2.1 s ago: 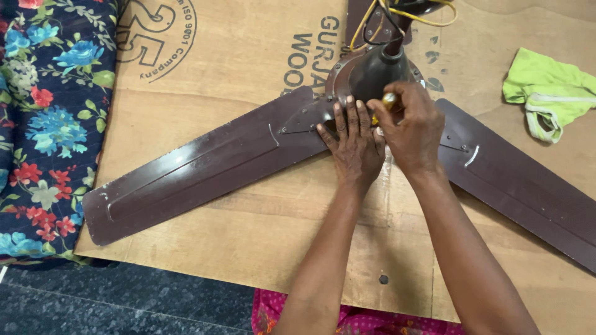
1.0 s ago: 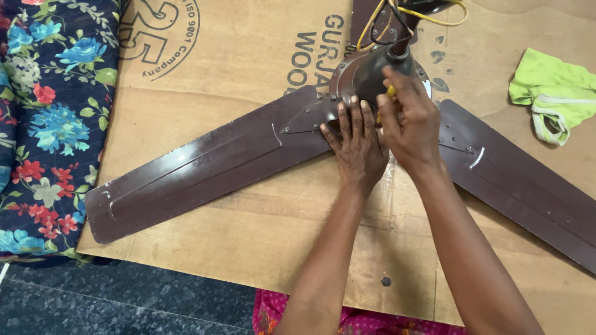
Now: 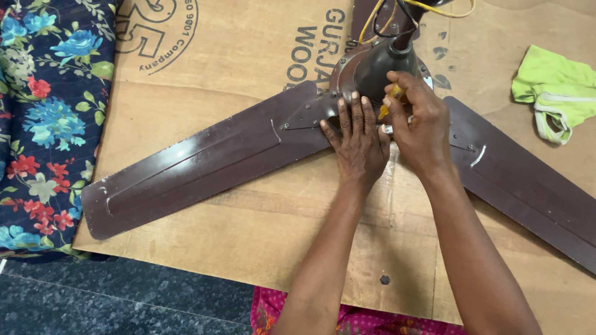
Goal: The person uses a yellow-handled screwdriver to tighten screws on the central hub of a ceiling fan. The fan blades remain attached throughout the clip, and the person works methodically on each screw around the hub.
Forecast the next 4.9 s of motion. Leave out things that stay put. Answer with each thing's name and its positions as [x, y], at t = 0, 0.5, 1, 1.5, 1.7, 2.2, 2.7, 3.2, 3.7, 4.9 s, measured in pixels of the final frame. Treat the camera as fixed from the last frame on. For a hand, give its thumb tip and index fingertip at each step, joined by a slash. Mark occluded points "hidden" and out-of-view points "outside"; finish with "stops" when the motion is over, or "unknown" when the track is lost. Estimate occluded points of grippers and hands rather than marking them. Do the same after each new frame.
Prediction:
right hand: [388, 99]/[391, 75] [384, 96]/[395, 70] [387, 89]/[395, 70] [393, 91]/[390, 74] [387, 93]/[391, 71] [394, 95]/[390, 72] [382, 93]/[391, 80] [401, 87]/[397, 71] [395, 87]/[396, 77] [404, 92]/[404, 69]

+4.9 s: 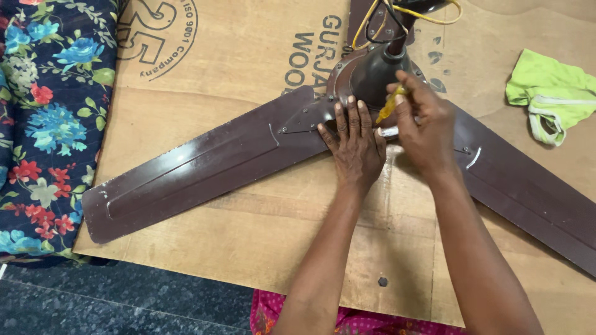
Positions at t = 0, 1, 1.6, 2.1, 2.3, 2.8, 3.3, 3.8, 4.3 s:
yellow-handled screwdriver: [391, 103] [388, 107] [387, 106] [379, 112] [387, 112] [381, 109] [380, 107] [380, 115] [398, 108]
right hand: [399, 95]/[399, 73] [386, 97]/[390, 85] [389, 96]/[401, 87] [371, 100]/[388, 98] [377, 96]/[399, 97] [384, 98]/[394, 96] [387, 97]/[393, 95] [384, 100]/[384, 87] [388, 113]/[411, 78]

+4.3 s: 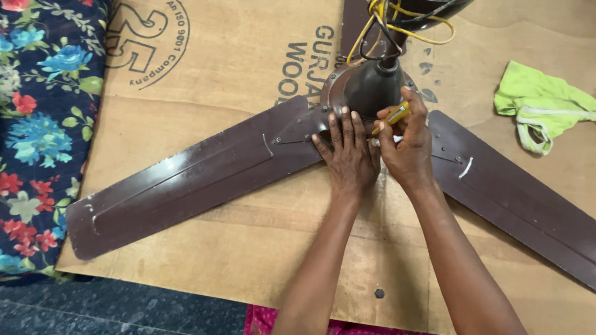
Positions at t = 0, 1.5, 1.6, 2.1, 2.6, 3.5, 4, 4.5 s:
yellow-handled screwdriver: [393, 117] [389, 128] [387, 125] [386, 122] [393, 124] [381, 120] [374, 118] [380, 121]
left hand: [374, 141]/[351, 113] [400, 122]/[392, 108] [396, 123]/[388, 105] [394, 123]/[385, 106] [404, 124]/[395, 108] [385, 126]/[385, 106] [381, 124]/[386, 110] [382, 127]/[389, 111]
right hand: [383, 123]/[406, 89] [365, 166]/[388, 130] [360, 168]/[380, 133] [361, 162]/[383, 129] [362, 159]/[380, 129] [364, 162]/[382, 129] [360, 162]/[385, 131] [379, 142]/[400, 115]

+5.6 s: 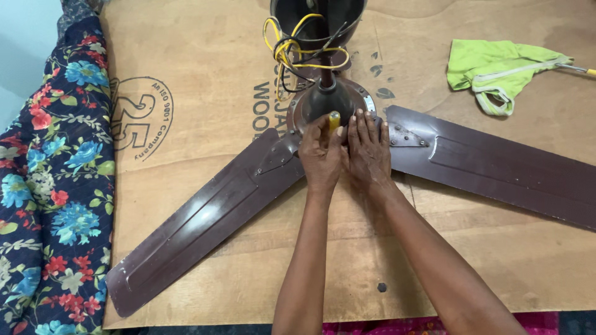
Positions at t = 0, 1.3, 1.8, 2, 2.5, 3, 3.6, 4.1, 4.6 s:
yellow-handled screwdriver: [333, 125] [329, 123] [325, 124] [326, 120] [324, 124] [321, 121] [327, 118] [326, 120] [326, 126]
left hand: [338, 130]/[331, 117] [333, 128]/[328, 113] [334, 125]/[326, 117] [330, 126]/[325, 114] [332, 125]/[323, 116] [327, 124]/[322, 115] [329, 126]/[323, 108] [332, 124]/[325, 115] [337, 127]/[328, 121]
right hand: [342, 149]/[354, 117] [342, 150]/[337, 131] [337, 154]/[337, 142] stops

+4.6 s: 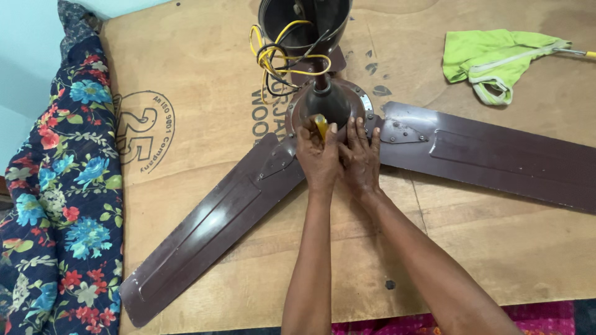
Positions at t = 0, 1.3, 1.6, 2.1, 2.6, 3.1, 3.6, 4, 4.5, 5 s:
left hand: [334, 127]/[325, 122] [324, 124]/[314, 109] [327, 126]/[313, 118] [319, 125]/[313, 116] [317, 124]/[316, 118] [314, 124]/[311, 117] [306, 125]/[313, 117] [306, 124]/[313, 124] [295, 123]/[316, 120] [301, 121]/[315, 122]

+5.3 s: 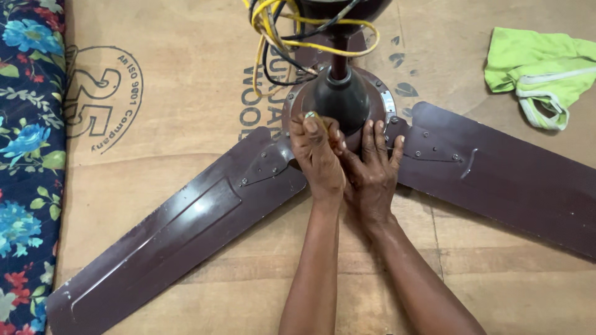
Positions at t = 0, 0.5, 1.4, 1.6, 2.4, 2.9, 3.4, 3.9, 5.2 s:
yellow-handled screwdriver: [319, 126] [332, 128] [331, 130] [343, 133] [341, 154] [331, 161] [338, 154] [328, 151] [340, 151]
left hand: [308, 122]/[318, 122] [315, 123]/[328, 117] [314, 115]/[327, 115] [333, 115]/[339, 115] [328, 152]/[321, 137] [342, 162]/[335, 149] [357, 164]/[323, 137] [355, 163]/[325, 135] [350, 162]/[328, 138]
right hand: [340, 161]/[340, 143] [341, 157]/[341, 148] [337, 158]/[348, 135] [342, 156]/[361, 130] [344, 141]/[337, 124] [332, 149]/[326, 133] [345, 143]/[336, 113] [336, 139]/[317, 114] [348, 132]/[337, 119]

